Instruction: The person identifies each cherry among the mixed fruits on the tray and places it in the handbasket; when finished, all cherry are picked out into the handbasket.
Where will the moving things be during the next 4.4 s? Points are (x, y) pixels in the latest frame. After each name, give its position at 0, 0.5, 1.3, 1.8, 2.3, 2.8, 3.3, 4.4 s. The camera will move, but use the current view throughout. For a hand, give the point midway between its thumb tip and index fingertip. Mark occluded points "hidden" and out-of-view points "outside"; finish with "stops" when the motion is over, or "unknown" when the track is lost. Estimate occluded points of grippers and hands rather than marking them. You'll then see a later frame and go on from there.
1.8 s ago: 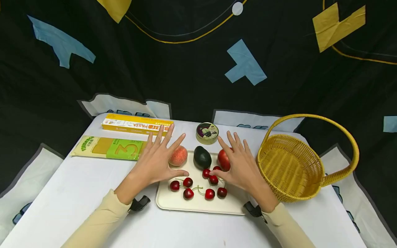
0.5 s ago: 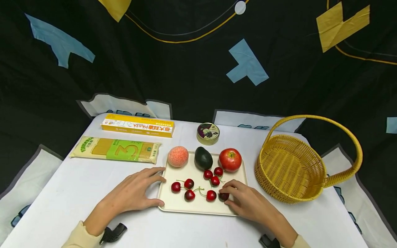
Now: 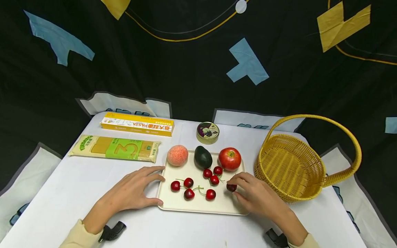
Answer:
dark red cherry: (231, 187) (254, 168) (270, 159) (274, 160) stops
right hand: (226, 189) (249, 170) (265, 161) (267, 161) (269, 160) (268, 158) (261, 156) (215, 180)

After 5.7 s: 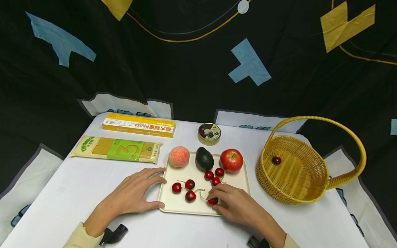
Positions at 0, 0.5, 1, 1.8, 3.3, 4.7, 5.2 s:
red cherry: (212, 200) (221, 191) (244, 177) (276, 164) stops
right hand: (206, 204) (214, 195) (237, 180) (268, 166) (268, 163) stops

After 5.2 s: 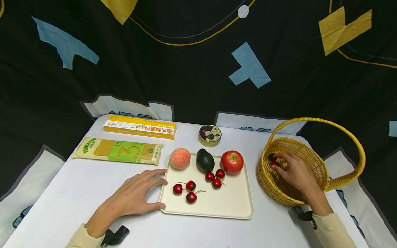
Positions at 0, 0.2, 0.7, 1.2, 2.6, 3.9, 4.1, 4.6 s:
red cherry: (216, 183) (216, 183) (216, 183) (216, 183) (217, 184) (248, 168) (258, 165) (274, 164)
right hand: (268, 162) (266, 160) (253, 156) (230, 163) (209, 186) (240, 170) (249, 167) (265, 165)

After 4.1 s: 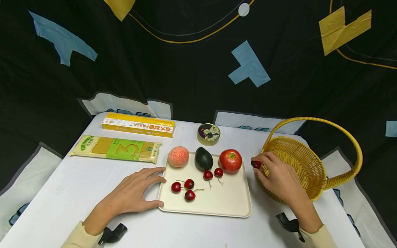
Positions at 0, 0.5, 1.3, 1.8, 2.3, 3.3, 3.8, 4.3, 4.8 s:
red cherry: (256, 164) (272, 163) (273, 166) (273, 167) stops
right hand: (247, 166) (263, 164) (265, 167) (265, 168) (264, 169) (254, 160) (231, 167) (217, 175) (211, 178)

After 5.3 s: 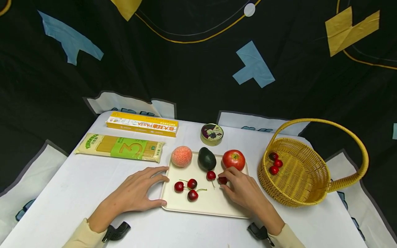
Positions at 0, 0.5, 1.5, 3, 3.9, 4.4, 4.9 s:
red cherry: (222, 180) (226, 178) (265, 165) (272, 173) stops
right hand: (215, 181) (219, 180) (258, 167) (264, 173) (267, 170) (261, 159) (233, 166)

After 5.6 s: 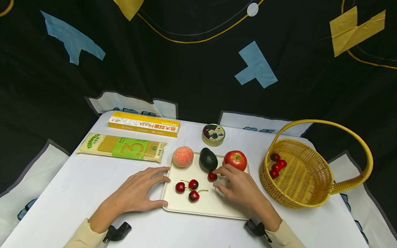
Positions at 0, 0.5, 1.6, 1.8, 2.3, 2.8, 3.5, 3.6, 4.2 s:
red cherry: (212, 176) (212, 179) (233, 175) (245, 172) (268, 166) (282, 164) (292, 166) stops
right hand: (209, 179) (205, 183) (227, 177) (238, 173) (261, 167) (274, 166) (283, 167) stops

